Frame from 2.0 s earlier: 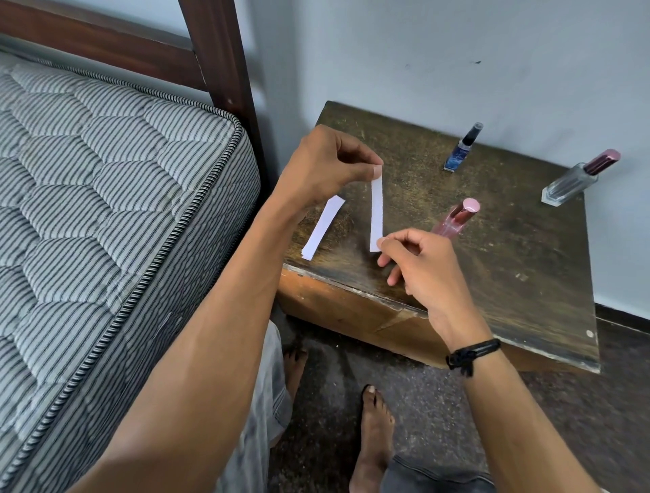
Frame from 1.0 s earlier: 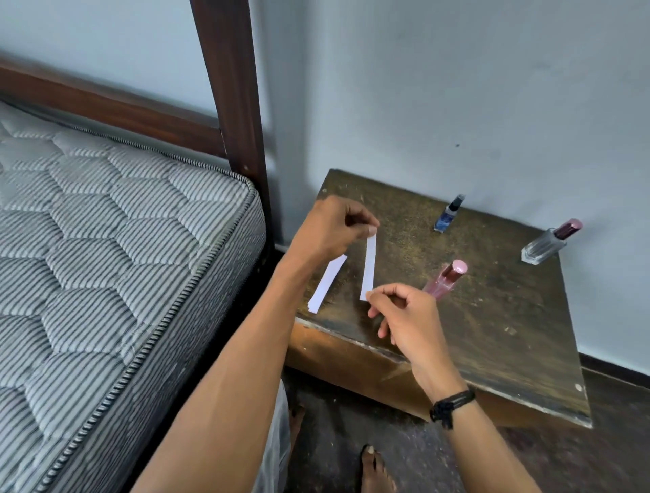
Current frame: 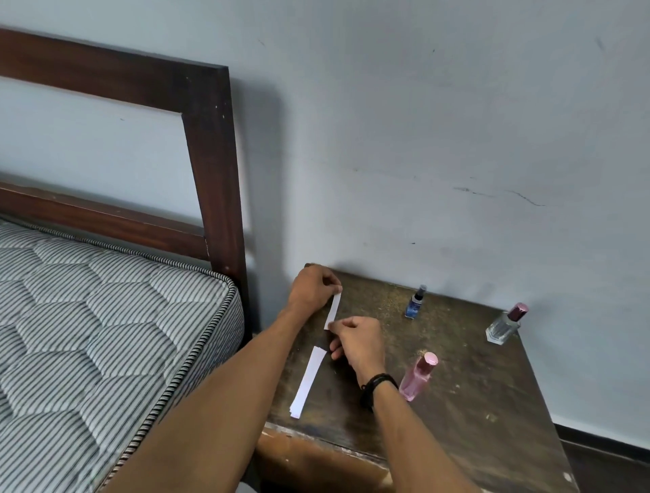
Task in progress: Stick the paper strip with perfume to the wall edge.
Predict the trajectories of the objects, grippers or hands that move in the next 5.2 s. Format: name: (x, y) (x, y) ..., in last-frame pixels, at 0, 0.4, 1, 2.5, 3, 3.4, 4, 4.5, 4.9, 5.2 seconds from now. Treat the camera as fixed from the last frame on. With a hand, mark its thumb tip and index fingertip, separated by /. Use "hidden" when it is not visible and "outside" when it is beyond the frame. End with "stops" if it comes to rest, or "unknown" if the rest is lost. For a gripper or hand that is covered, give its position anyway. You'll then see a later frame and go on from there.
pink perfume bottle: (417, 377) (417, 377) (417, 377) (423, 377) (422, 376) (420, 375) (393, 334) (345, 270) (341, 273) (338, 273)
left hand: (337, 288)/(338, 287) (337, 290)/(333, 285) (335, 285)/(334, 287) (397, 371)/(413, 365) (406, 384)/(418, 365) (408, 388)/(414, 369) (381, 342)/(384, 323) (331, 276)/(336, 269) (324, 287)/(334, 272) (323, 288)/(331, 271)
right hand: (332, 324)/(329, 332) (332, 321)/(331, 330) (333, 320)/(334, 327) (409, 386)/(426, 368) (411, 391)/(413, 376) (410, 390)/(417, 370) (388, 345)/(391, 330) (346, 279)/(348, 269) (342, 282)/(345, 271) (340, 282)/(343, 270)

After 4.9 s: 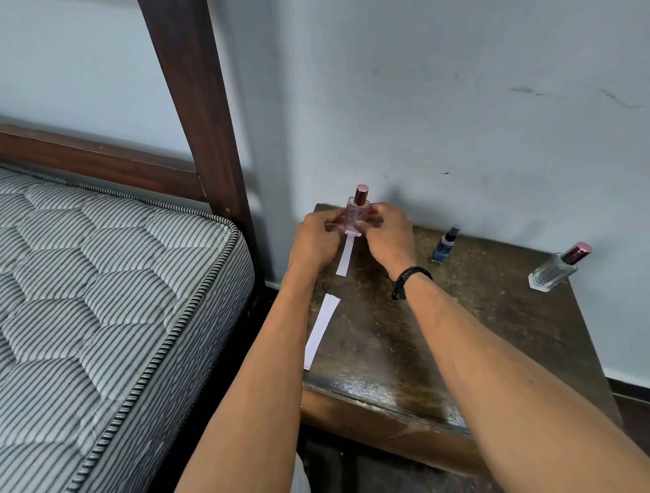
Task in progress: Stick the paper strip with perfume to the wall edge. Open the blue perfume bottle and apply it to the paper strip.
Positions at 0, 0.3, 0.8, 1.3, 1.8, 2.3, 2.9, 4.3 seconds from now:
left hand: (338, 229)/(349, 212) (337, 230)/(346, 210) (338, 231)/(342, 211) (321, 220)/(322, 197) (317, 273)/(316, 254) (318, 315)/(317, 295) (304, 335)/(312, 310) (330, 350)/(336, 296)
right hand: (358, 223)/(362, 210) (356, 223)/(360, 209) (354, 228)/(361, 209) (386, 306)/(391, 282) (432, 347)/(433, 326) (417, 355)/(419, 328) (399, 371)/(397, 341) (342, 353)/(336, 324)

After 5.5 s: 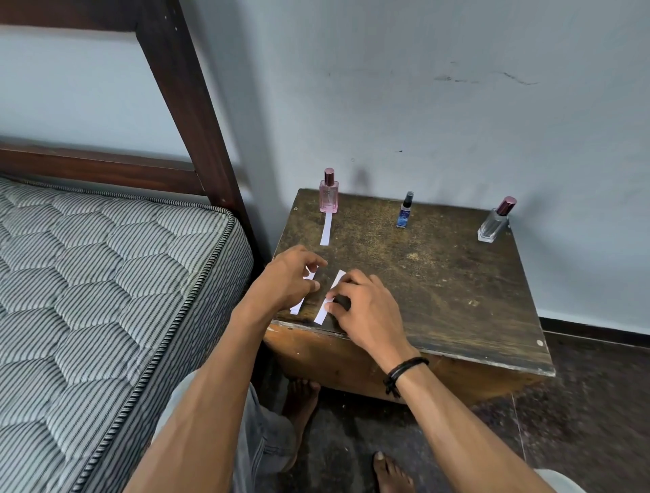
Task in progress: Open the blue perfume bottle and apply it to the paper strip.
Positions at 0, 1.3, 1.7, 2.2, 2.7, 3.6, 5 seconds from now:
white paper strip: (330, 297) (371, 278) (418, 297) (387, 297) (374, 294) (373, 289) (388, 296)
white paper strip: hidden hidden hidden hidden hidden (364, 299) (307, 283)
left hand: (318, 284)/(325, 262) (338, 291)/(338, 261) (367, 296)/(369, 280) (389, 293)/(385, 282) (374, 297)/(373, 278) (374, 292)/(370, 281) (312, 285)/(301, 280)
right hand: (328, 300)/(328, 295) (390, 254)/(387, 245) (399, 275)/(397, 266) (394, 276)/(390, 268) (377, 273)/(379, 264) (380, 274)/(382, 261) (395, 272)/(391, 270)

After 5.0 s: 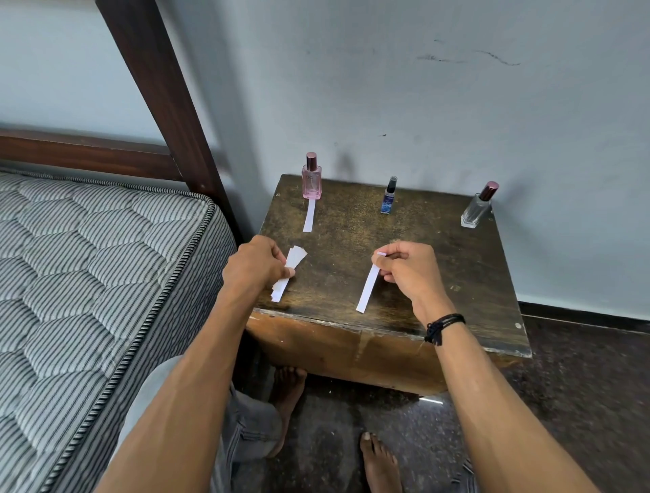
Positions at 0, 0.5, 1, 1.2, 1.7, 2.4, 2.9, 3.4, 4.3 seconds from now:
small blue perfume bottle: (388, 198) (388, 198) (388, 198) (388, 198) (388, 198) (393, 200) (387, 259) (380, 261) (388, 264)
small clear bottle cap: (392, 182) (392, 182) (392, 182) (392, 182) (392, 182) (398, 190) (383, 243) (375, 244) (379, 248)
left hand: (294, 272)/(283, 267) (308, 253)/(292, 256) (362, 296)/(359, 285) (360, 289)/(359, 275) (363, 270)/(362, 259) (355, 251)/(352, 235) (385, 247)/(383, 232) (370, 241)/(373, 236) (370, 245)/(376, 239)
right hand: (377, 258)/(374, 256) (380, 258)/(375, 256) (377, 256)/(373, 251) (381, 257)/(378, 238) (393, 219)/(403, 207) (381, 204)/(387, 208) (376, 264)/(380, 262) (371, 266)/(375, 262) (380, 269)/(386, 263)

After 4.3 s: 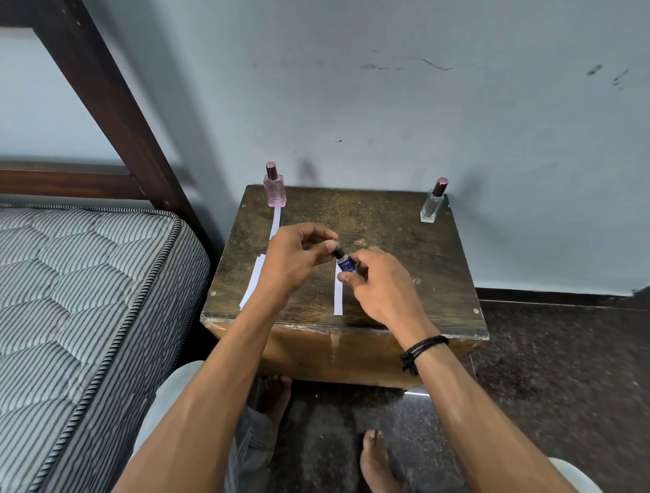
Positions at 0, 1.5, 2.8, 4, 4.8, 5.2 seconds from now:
small blue perfume bottle: (346, 263) (367, 278) (350, 296) (351, 285) stops
small clear bottle cap: (335, 249) (306, 268) hidden hidden hidden hidden
left hand: (329, 247)/(334, 241) (314, 273)/(318, 251) (339, 310)/(340, 265) (332, 312)/(338, 266) stops
right hand: (341, 269)/(347, 263) (356, 275)/(356, 248) (339, 293)/(336, 275) (343, 283)/(338, 268) stops

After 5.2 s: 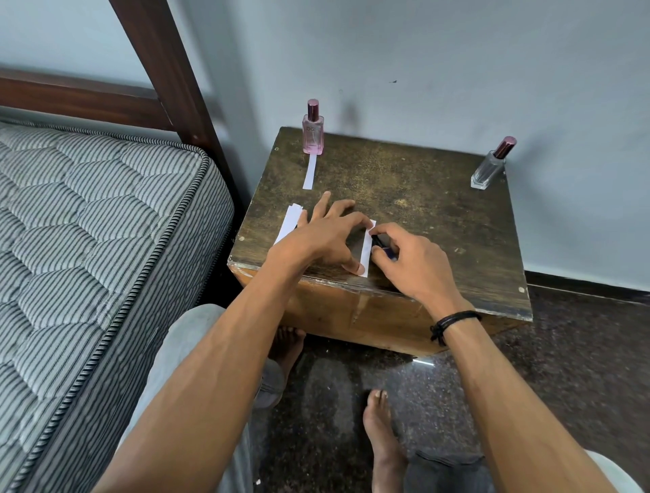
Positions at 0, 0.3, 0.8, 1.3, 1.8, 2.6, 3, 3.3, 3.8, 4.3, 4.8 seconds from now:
small blue perfume bottle: (385, 247) (383, 248) (382, 246) (382, 247) (396, 233) (402, 238) (390, 243) (386, 244) (393, 241) (397, 236) (398, 227)
small clear bottle cap: hidden hidden hidden hidden hidden hidden (366, 200) (373, 208) (375, 208) (382, 214) (389, 203)
left hand: (362, 271)/(370, 224) (360, 271)/(370, 223) (360, 271)/(369, 223) (360, 271)/(371, 223) (360, 268)/(370, 220) (347, 224)/(346, 221) (366, 202)/(360, 197) (376, 206)/(371, 200) (374, 208)/(370, 201) (379, 213)/(376, 207) (387, 201)/(385, 195)
right hand: (376, 245)/(372, 228) (373, 246)/(370, 229) (373, 244)/(370, 228) (372, 245)/(371, 231) (386, 230)/(383, 218) (391, 225)/(400, 207) (379, 232)/(379, 224) (372, 232)/(369, 225) (380, 229)/(378, 225) (384, 227)/(387, 219) (388, 215)/(395, 206)

